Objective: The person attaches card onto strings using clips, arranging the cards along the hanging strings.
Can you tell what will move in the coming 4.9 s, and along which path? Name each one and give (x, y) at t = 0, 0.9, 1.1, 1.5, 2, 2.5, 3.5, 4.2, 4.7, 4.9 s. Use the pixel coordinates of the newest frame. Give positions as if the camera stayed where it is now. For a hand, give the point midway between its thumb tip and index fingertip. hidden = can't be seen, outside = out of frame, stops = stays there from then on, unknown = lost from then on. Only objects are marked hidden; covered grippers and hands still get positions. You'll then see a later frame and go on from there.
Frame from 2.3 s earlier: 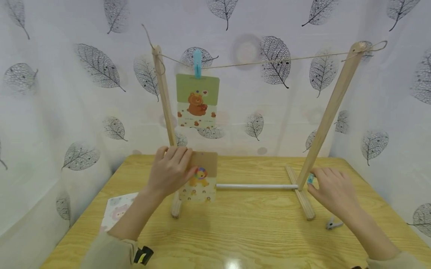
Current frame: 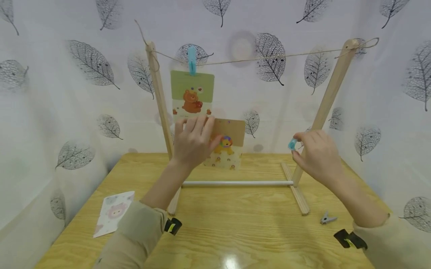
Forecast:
brown and yellow lion card: (224, 144) (237, 127) (236, 123) (240, 117) (241, 109) (244, 106) (246, 99) (246, 97) (246, 95) (245, 94)
blue clip: (293, 144) (286, 107) (287, 103) (286, 93) (275, 79) (266, 75) (259, 65) stops
left hand: (218, 126) (230, 107) (231, 103) (234, 97) (235, 90) (238, 86) (243, 80) (241, 77) (239, 73) (239, 72)
right hand: (295, 144) (292, 106) (295, 101) (292, 91) (281, 76) (270, 70) (264, 59) stops

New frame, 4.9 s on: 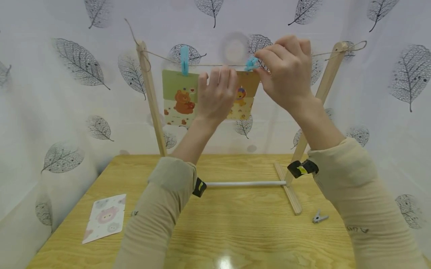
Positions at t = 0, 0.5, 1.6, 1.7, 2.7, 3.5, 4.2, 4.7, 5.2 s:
brown and yellow lion card: (238, 95) (237, 95) (238, 94) (238, 94) (247, 102) stops
left hand: (231, 73) (229, 72) (230, 73) (230, 74) (236, 83) (229, 100) (197, 109) (179, 118) (160, 133)
right hand: (255, 58) (253, 59) (256, 59) (256, 59) (258, 64) (268, 86) (274, 106) (279, 120) (287, 133)

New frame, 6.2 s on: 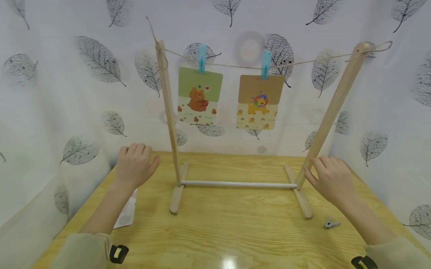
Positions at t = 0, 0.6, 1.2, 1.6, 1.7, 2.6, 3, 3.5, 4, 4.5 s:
white and pink cartoon card: (124, 211) (124, 211) (124, 211) (124, 211) (124, 211) (118, 209) (120, 209) (123, 208) (125, 208) (128, 199)
left hand: (151, 155) (137, 165) (131, 175) (127, 185) (126, 188) (119, 198) (118, 198) (119, 197) (119, 196) (117, 190)
right hand: (310, 165) (322, 176) (329, 189) (330, 199) (328, 202) (321, 212) (323, 214) (325, 215) (327, 217) (328, 209)

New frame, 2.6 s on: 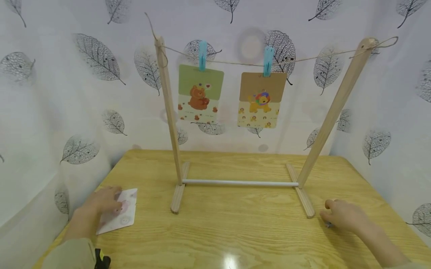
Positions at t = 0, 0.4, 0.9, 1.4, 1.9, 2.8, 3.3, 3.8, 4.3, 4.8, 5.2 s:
white and pink cartoon card: (118, 210) (120, 210) (123, 210) (125, 209) (128, 200) (142, 193) (156, 193) (177, 190) (193, 190) (206, 192) (218, 191)
gray clip: (329, 224) (330, 224) (331, 225) hidden hidden (328, 195) (327, 191) (328, 184) (326, 183) (321, 179) (321, 175)
left hand: (120, 198) (119, 197) (119, 197) (120, 196) (118, 190) (129, 179) (140, 178) (150, 174) (162, 173) (185, 174) (203, 175)
right hand: (324, 211) (325, 213) (328, 214) (330, 216) (331, 208) (329, 194) (328, 189) (328, 183) (324, 182) (322, 179) (325, 175)

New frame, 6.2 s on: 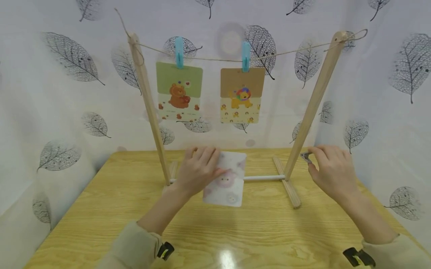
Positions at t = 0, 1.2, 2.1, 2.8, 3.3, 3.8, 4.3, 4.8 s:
white and pink cartoon card: (225, 179) (251, 156) (265, 140) (272, 120) (276, 115) (280, 107) (286, 101) (289, 93)
gray clip: (306, 157) (313, 143) (320, 125) (323, 91) (321, 81) (317, 69) (318, 56) (314, 50)
left hand: (222, 161) (250, 137) (263, 121) (271, 101) (275, 96) (280, 87) (283, 78) (283, 70)
right hand: (312, 157) (318, 144) (328, 126) (333, 88) (331, 78) (329, 65) (331, 51) (326, 42)

